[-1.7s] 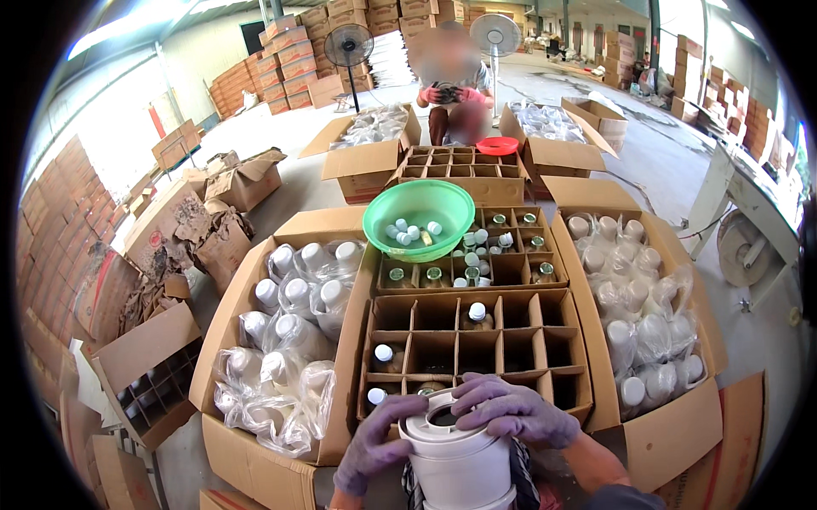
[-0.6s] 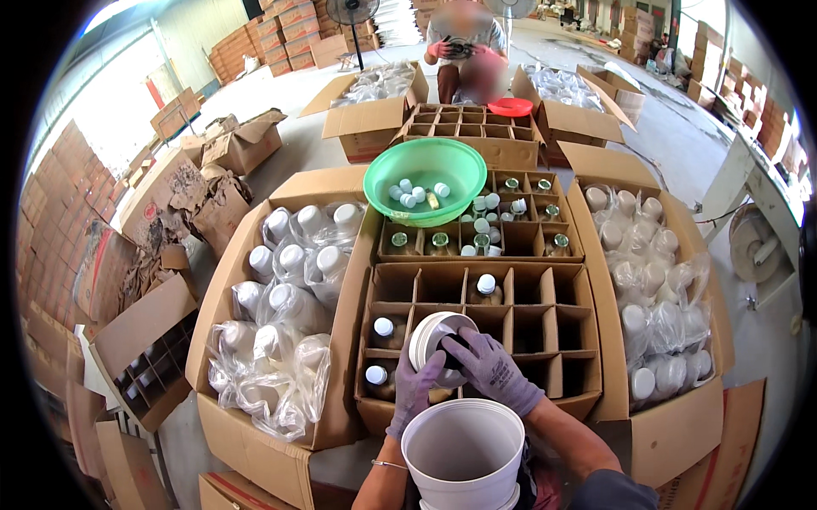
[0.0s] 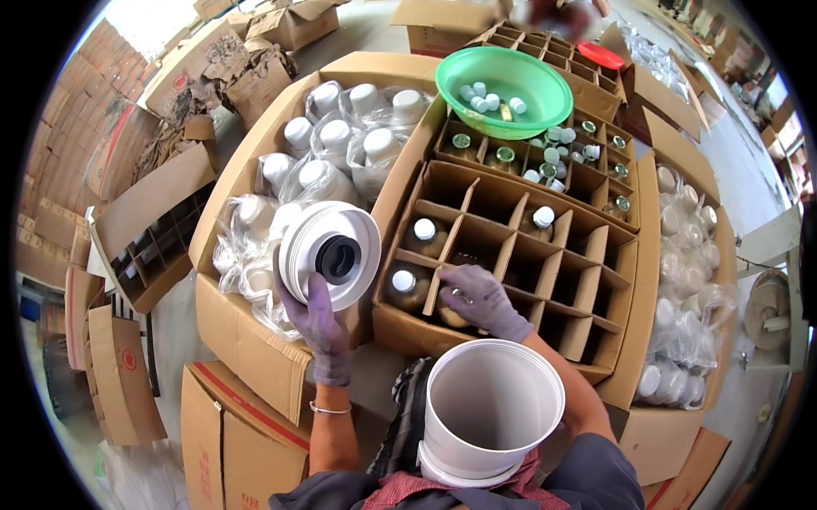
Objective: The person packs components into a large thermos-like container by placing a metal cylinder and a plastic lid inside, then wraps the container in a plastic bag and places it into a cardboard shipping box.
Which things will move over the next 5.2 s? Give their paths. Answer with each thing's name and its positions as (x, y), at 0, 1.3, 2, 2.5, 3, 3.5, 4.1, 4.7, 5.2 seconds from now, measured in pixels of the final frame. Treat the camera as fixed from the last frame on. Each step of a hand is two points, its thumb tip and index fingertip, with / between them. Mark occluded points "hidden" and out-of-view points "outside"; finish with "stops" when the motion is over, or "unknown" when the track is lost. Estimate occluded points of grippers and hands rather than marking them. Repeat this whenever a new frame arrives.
white thermos body: (492, 414) (492, 414) (492, 414) (492, 414) (488, 391) (501, 405) (512, 390) (493, 408) (473, 414)
white round plastic lid: (331, 256) (341, 266) (423, 307) (504, 338) (518, 354) (555, 447) (536, 380) (526, 391) (498, 366)
silver cylindrical flask liner: (407, 288) (490, 297) (500, 384) (508, 386) hidden hidden hidden hidden hidden
left hand: (325, 282)/(306, 263) (442, 304)/(449, 258) (400, 320)/(441, 306) (481, 363)/(482, 309) (503, 378)/(522, 356) (474, 403)/(490, 385) (511, 428)/(526, 407) (475, 440)/(488, 419) (502, 465)/(519, 449)
right hand: (453, 292)/(451, 272) (519, 339)/(572, 227) (510, 376)/(501, 352) (570, 334)/(552, 292) (574, 346)/(527, 320) (554, 482)/(567, 440) (555, 394)/(553, 355) (547, 418)/(538, 370) (515, 388)/(527, 357)

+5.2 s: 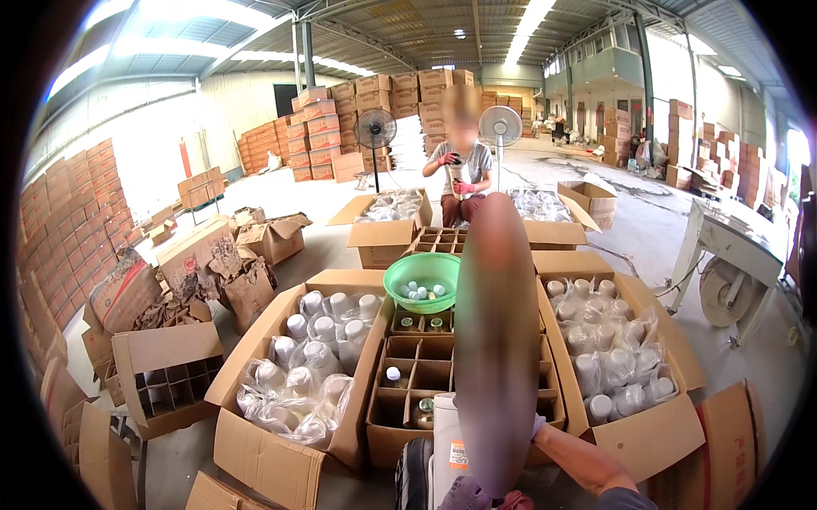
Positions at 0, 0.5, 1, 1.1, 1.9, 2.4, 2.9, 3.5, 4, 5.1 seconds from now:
white thermos body: (449, 453) (468, 459) (463, 463) (458, 464) (437, 455) (437, 455) (437, 455) (437, 455) (475, 433) (519, 307)
white round plastic lid: (447, 402) (465, 400) (469, 399) (463, 400) (414, 403) (414, 403) (414, 403) (414, 403) (466, 373) (487, 308)
clear plastic bag: hidden hidden hidden hidden (479, 447) (476, 420) (443, 386) (450, 445) (457, 426) (516, 312)
left hand: (486, 478)/(495, 465) (481, 476)/(493, 464) (480, 475)/(494, 464) (451, 477)/(468, 469) (375, 427)/(384, 426) (463, 411)/(464, 397) (414, 375)/(419, 375) outside (451, 487)/(445, 466) (518, 343)/(514, 335)
right hand: (461, 408)/(468, 402) (465, 406)/(463, 397) (470, 409)/(471, 392) (480, 413)/(468, 389) (498, 437)/(503, 429) (495, 390)/(491, 391) (486, 400)/(483, 380) outside outside/(497, 502) (635, 309)/(631, 302)

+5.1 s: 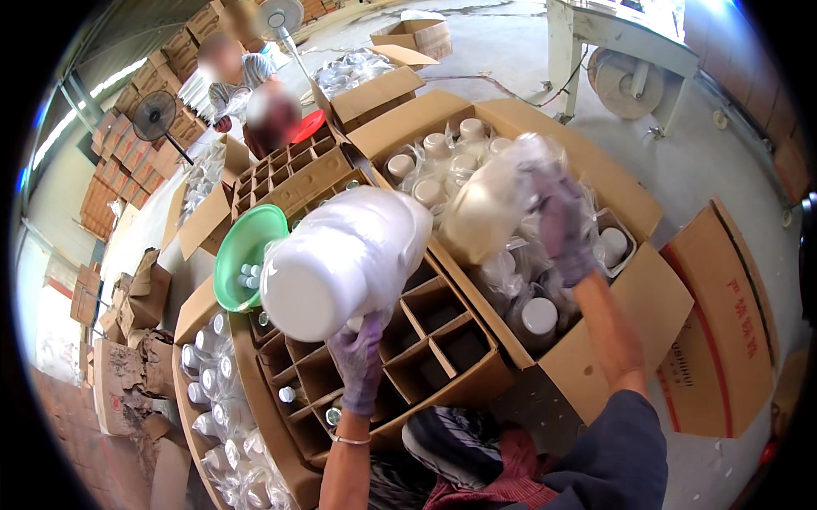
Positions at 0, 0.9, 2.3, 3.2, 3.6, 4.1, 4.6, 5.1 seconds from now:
white thermos body: (345, 261) (497, 272) (502, 263) stops
clear plastic bag: (351, 259) (478, 252) (498, 260) stops
cream thermos body: (492, 208) (599, 261) (369, 502) (397, 473) (397, 473) (345, 503) (342, 488) (376, 480)
beige round plastic lid: hidden hidden (325, 447) (322, 434) (322, 434) (312, 445) (308, 450) (302, 449)
clear plastic bag: (508, 191) (619, 239) (345, 483) (429, 431) (448, 433) stops
left hand: (370, 320)/(362, 304) (435, 277)/(442, 279) (284, 427)/(299, 395) (288, 441)/(296, 421) (359, 453)/(367, 443) (274, 435)/(301, 417) (272, 465)/(280, 435) (286, 485)/(280, 423)
right hand: (536, 178)/(525, 167) (602, 222)/(593, 209) (367, 435)/(340, 425) (389, 403)/(377, 395) (424, 408)/(408, 405) (309, 461)/(292, 452) (329, 437)/(314, 394) (304, 424)/(293, 419)

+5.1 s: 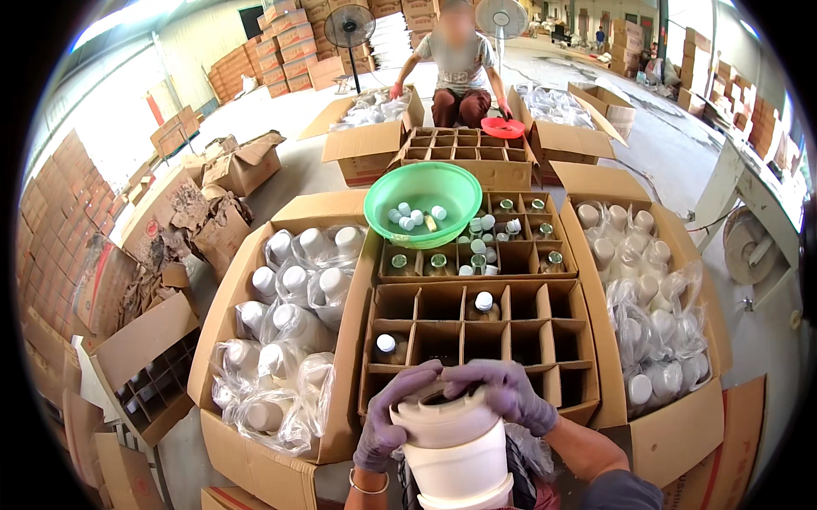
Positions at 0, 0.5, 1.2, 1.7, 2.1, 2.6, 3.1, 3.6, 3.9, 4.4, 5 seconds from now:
cream thermos body: (460, 469) (452, 461) (452, 461) (452, 461) (452, 461) (452, 461) (452, 461) (452, 461) (462, 464) (458, 461) (499, 470)
beige round plastic lid: (444, 408) (395, 343) (339, 366) (326, 367) (320, 338) (352, 398) (378, 386) (416, 380) (467, 408) (455, 404) (544, 428)
silver cylindrical flask liner: (389, 349) hidden hidden (378, 338) (400, 309) (446, 380) (444, 414) hidden hidden hidden hidden
left hand: (423, 442)/(433, 370) (392, 355)/(380, 342) (339, 384)/(315, 371) (357, 373)/(370, 352) (372, 348)/(403, 331) (404, 415)/(427, 391) (383, 409)/(416, 393) (401, 391)/(394, 364) (437, 409)/(458, 400) (432, 398)/(448, 384) outside/(512, 493)
right hand: (486, 383)/(450, 373) (409, 372)/(403, 336) (390, 345)/(382, 333) (379, 356)/(372, 328) (452, 414)/(427, 386) (471, 412)/(480, 333) (472, 422)/(451, 393) (475, 383)/(463, 364) (495, 399)/(480, 379) (491, 417)/(483, 396) (528, 454)/(545, 435)

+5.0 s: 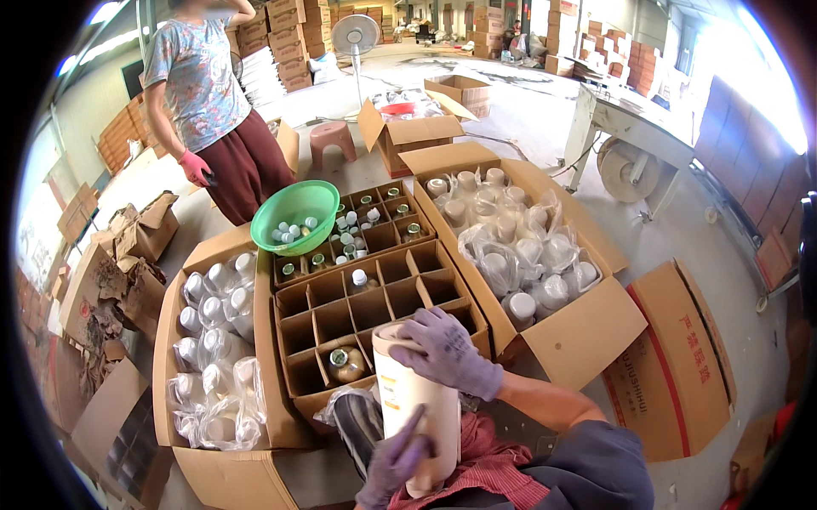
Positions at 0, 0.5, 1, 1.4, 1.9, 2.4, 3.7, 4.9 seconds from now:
cream thermos body: (419, 408) (401, 414) (405, 419) (410, 419) (412, 410) (409, 418) (423, 452) (395, 418)
beige round plastic lid: (402, 335) (376, 347) (381, 349) (389, 348) (391, 341) (380, 356) (416, 409) (363, 352)
left hand: (418, 439)/(415, 406) (429, 443)/(433, 419) (406, 443)/(412, 421) (430, 440)/(431, 414) (446, 442)/(447, 418) (404, 444)/(417, 428) (371, 430)/(378, 451) (340, 420)/(350, 411)
right hand: (395, 357)/(402, 339) (393, 364)/(388, 341) (391, 365)/(386, 347) (385, 358)/(383, 346) (394, 367)/(387, 343) (402, 365)/(385, 345) (426, 401)/(399, 401) (362, 326)/(365, 329)

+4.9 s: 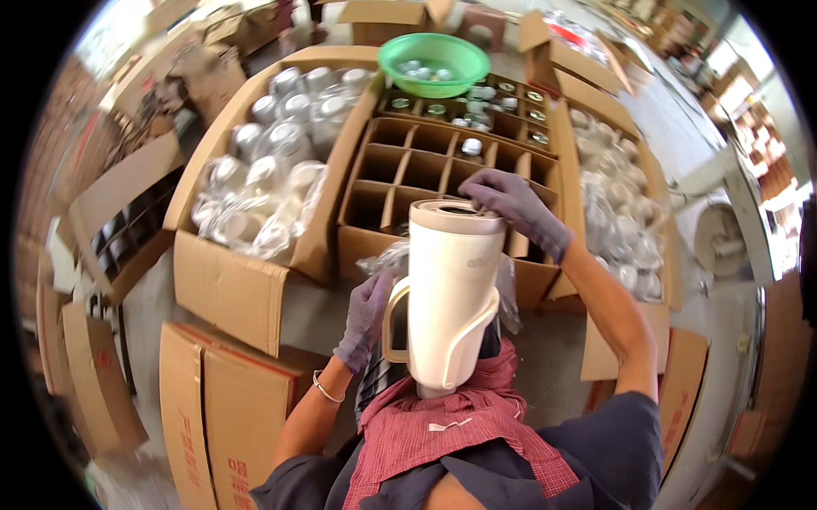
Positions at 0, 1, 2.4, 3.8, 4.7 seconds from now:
cream thermos body: (449, 300) (423, 301) (435, 287) (293, 147) (318, 180)
beige round plastic lid: (457, 214) (416, 225) (438, 216) hidden hidden
clear plastic bag: (387, 260) (481, 291) (427, 250) (289, 151) (323, 182)
left hand: (386, 273)/(399, 268) (377, 220)/(385, 212) (395, 317)/(392, 293) (299, 176)/(303, 170) (283, 177)/(271, 174)
right hand: (477, 188)/(474, 193) (489, 289)/(489, 289) (468, 391)/(467, 384) (286, 115)/(275, 106) (371, 257)/(368, 249)

